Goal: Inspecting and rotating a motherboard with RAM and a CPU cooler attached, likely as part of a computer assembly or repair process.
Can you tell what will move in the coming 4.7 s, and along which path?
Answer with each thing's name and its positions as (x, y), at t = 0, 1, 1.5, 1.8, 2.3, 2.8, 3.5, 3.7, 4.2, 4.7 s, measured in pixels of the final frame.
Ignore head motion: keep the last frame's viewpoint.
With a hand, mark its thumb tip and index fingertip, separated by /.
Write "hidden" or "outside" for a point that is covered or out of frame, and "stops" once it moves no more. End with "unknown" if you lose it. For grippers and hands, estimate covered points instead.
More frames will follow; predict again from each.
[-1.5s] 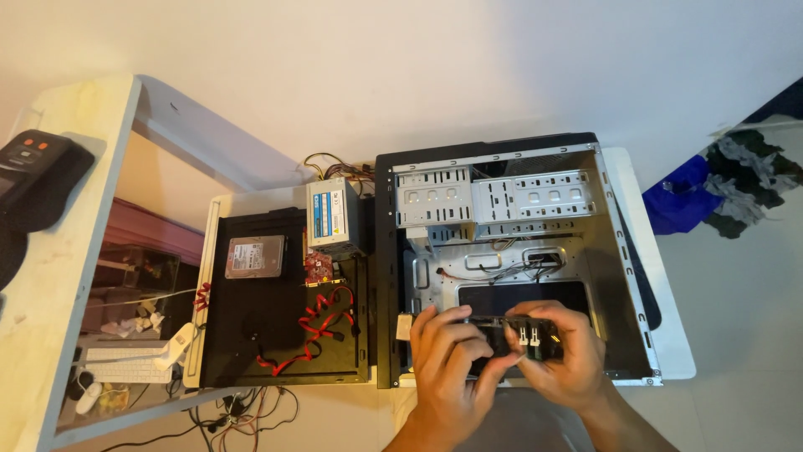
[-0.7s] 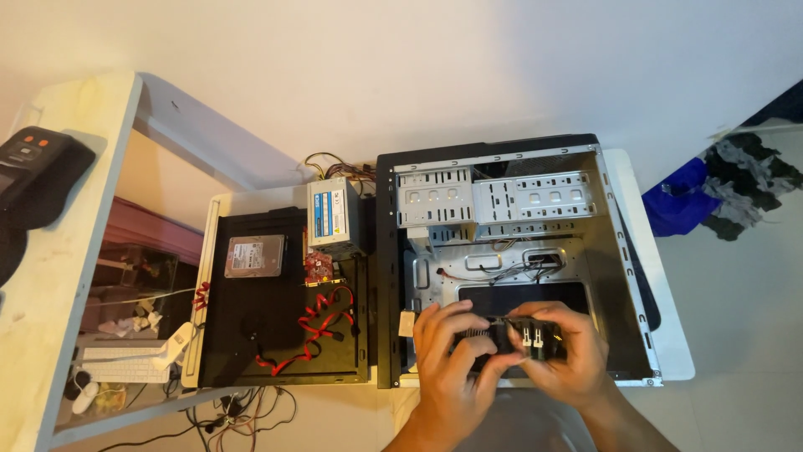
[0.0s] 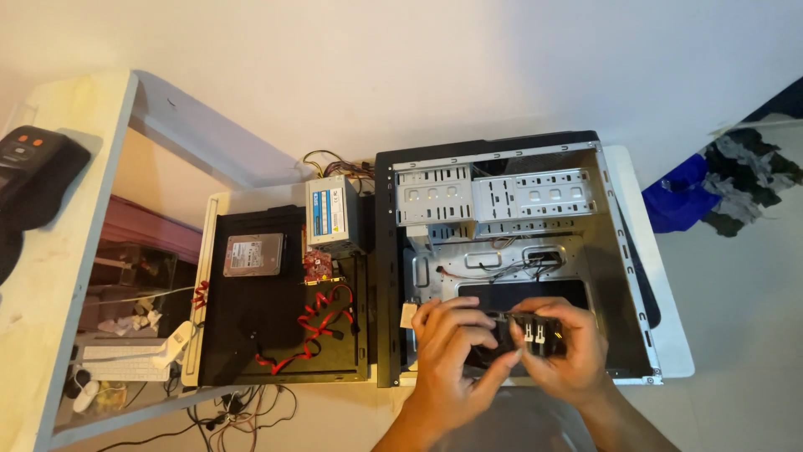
motherboard with CPU cooler and RAM: (497, 334) (495, 332) (498, 334) (499, 336) (500, 337) (507, 337) (505, 342) (504, 341) (511, 345) (512, 348)
left hand: (516, 355)/(493, 344) (510, 348)/(491, 347) (507, 356)/(491, 350) (508, 359)/(491, 354) (511, 354)/(495, 355) (519, 358)/(503, 356) (515, 360)/(497, 359) (515, 359)/(499, 360) (523, 364)/(512, 366) (522, 363)/(511, 364)
right hand: (512, 338)/(543, 313) (511, 331)/(541, 308) (515, 339)/(538, 310) (516, 345)/(536, 311) (520, 346)/(523, 330) (522, 346)/(531, 329) (515, 346)/(526, 330) (514, 342)/(517, 332) (523, 349)/(525, 328) (521, 348)/(520, 325)

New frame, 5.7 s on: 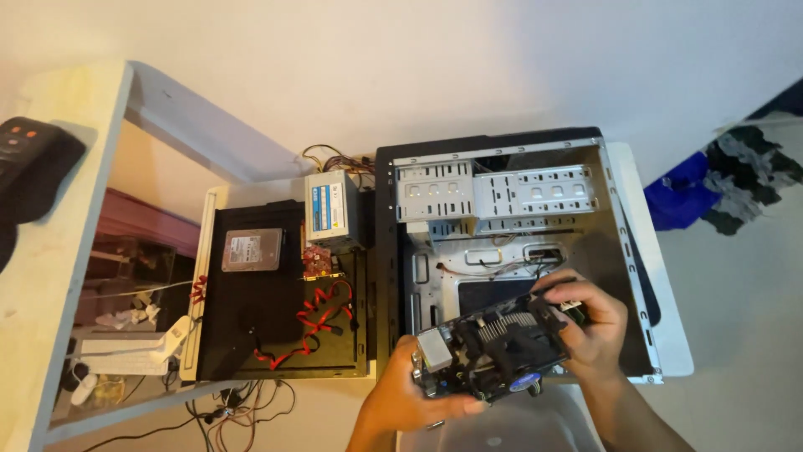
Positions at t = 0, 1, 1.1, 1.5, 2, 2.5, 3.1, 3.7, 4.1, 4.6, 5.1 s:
motherboard with CPU cooler and RAM: (494, 348) (493, 335) (493, 335) (497, 337) (497, 348) (503, 345) (502, 332) (507, 333) (510, 332) (512, 323) (504, 324)
left hand: (473, 403)/(454, 340) (486, 391)/(459, 336) (485, 394)/(458, 334) (489, 389)/(462, 336) (488, 409)/(463, 343) (487, 391)/(470, 335) (491, 375)/(472, 325) (497, 374)/(476, 326) (499, 377)/(478, 329) (506, 370)/(488, 318) (502, 370)/(480, 312)
right hand: (553, 312)/(547, 300) (536, 328)/(539, 292) (533, 328)/(537, 301) (532, 314)/(527, 285) (537, 327)/(515, 298) (548, 332)/(523, 297) (542, 319)/(537, 294) (548, 317)/(545, 293) (549, 312)/(543, 295) (551, 302)/(542, 287) (538, 306)/(528, 290)

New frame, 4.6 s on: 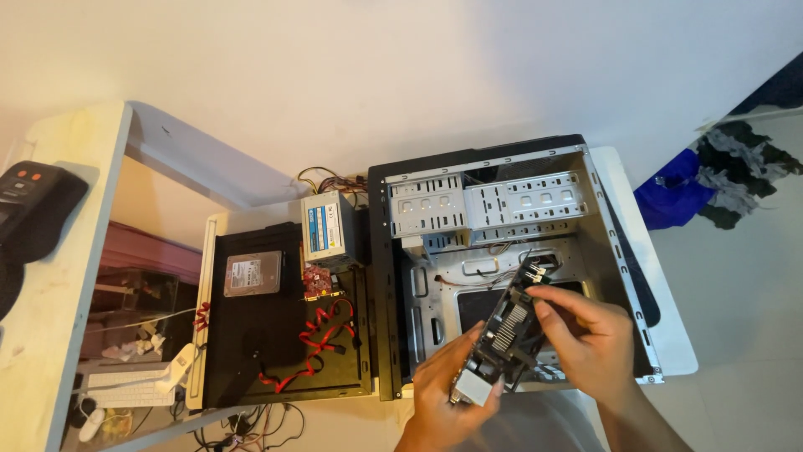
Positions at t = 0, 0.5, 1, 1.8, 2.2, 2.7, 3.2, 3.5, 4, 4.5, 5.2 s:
motherboard with CPU cooler and RAM: (503, 330) (496, 332) (497, 334) (497, 359) (498, 359) (502, 362) (489, 340) (477, 332) (460, 324) (478, 349) (483, 356)
left hand: (500, 377)/(479, 327) (497, 377)/(472, 321) (500, 381)/(474, 324) (500, 397)/(470, 350) (498, 401)/(475, 346) (507, 403)/(482, 346) (487, 386)/(464, 329) (473, 379)/(452, 328) (412, 347)/(394, 316) (422, 341)/(417, 297) (431, 339)/(428, 321)
right hand: (541, 307)/(532, 294) (529, 312)/(518, 297) (530, 316)/(519, 299) (531, 341)/(523, 321) (534, 340)/(525, 321) (537, 339)/(529, 321) (518, 325)/(515, 297) (523, 325)/(521, 297) (565, 287)/(551, 270) (527, 348)/(507, 307) (536, 321)/(535, 277)

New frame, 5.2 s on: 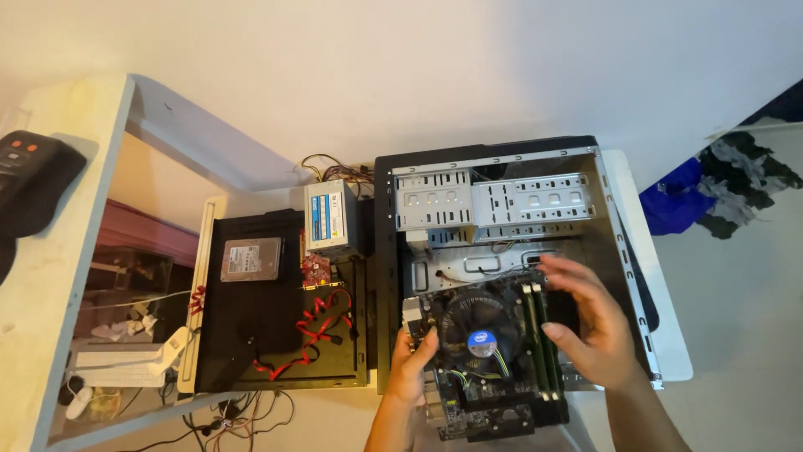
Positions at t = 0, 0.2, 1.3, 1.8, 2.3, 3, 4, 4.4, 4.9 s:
motherboard with CPU cooler and RAM: (486, 355) (490, 364) (500, 368) (504, 368) (522, 385) (515, 373) (510, 374) (505, 355) (493, 360)
left hand: (434, 336)/(431, 317) (432, 339)/(435, 325) (443, 347)/(439, 362) (454, 371)/(449, 388) (475, 390)/(494, 357) (455, 371)/(443, 391) (446, 391)/(467, 342) (499, 413)/(453, 320) (508, 382)/(498, 323)
right hand: (547, 325)/(549, 279) (543, 320)/(530, 301) (550, 334)/(538, 324) (564, 346)/(548, 347) (583, 372)/(551, 345) (563, 345)/(537, 322) (565, 354)/(545, 334) (548, 344)/(539, 316) (519, 354)/(510, 331)

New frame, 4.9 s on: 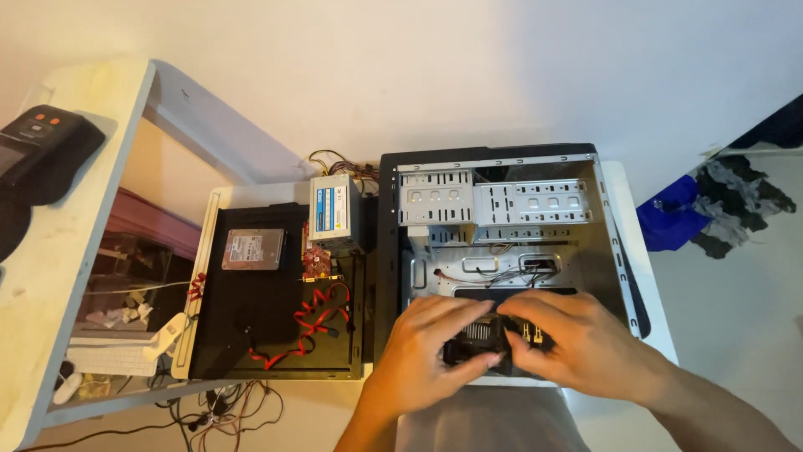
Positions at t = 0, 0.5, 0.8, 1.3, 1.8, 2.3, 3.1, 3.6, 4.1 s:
motherboard with CPU cooler and RAM: (484, 338) (480, 342) (481, 342) (489, 317) (496, 302) (504, 320) (493, 305) stops
left hand: (498, 358)/(490, 303) (495, 362)/(485, 320) (497, 358)/(484, 323) (492, 367)/(475, 330) (453, 397)/(393, 298) (433, 384)/(411, 338) (477, 378)/(450, 353) (477, 384)/(444, 349) (474, 396)/(438, 362)
right hand: (510, 334)/(502, 313) (500, 341)/(487, 322) (501, 343)/(490, 323) (534, 345)/(505, 303) (581, 332)/(534, 315) (561, 358)/(553, 328) (551, 331)/(544, 295) (552, 343)/(549, 296) (548, 358)/(543, 303)

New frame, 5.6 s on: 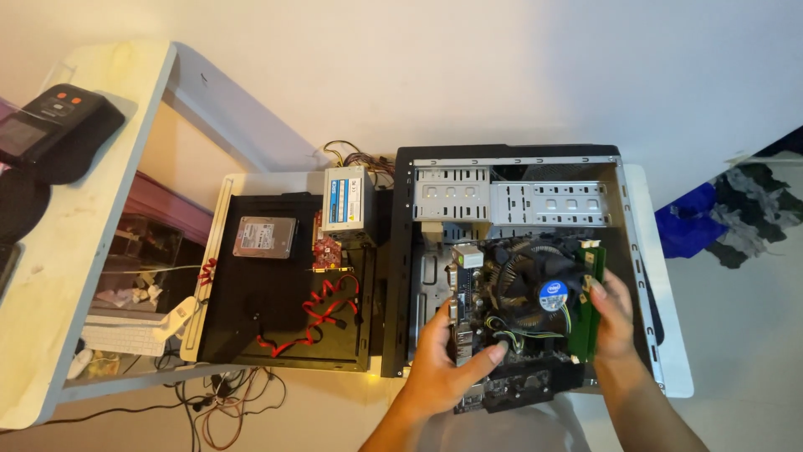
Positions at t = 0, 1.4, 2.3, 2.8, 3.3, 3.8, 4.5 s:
motherboard with CPU cooler and RAM: (527, 321) (545, 310) (541, 307) (513, 323) (505, 317) (505, 322) (498, 299)
left hand: (501, 344)/(490, 295) (529, 374)/(497, 315) (518, 360)/(486, 311) (487, 321)/(481, 288) (468, 310)/(459, 284) stops
right hand: (591, 289)/(575, 266) (586, 299)/(564, 283) (611, 282)/(572, 273) (575, 267)/(563, 258) (560, 283)/(565, 259) (549, 288)/(564, 262) (495, 326)/(491, 311)

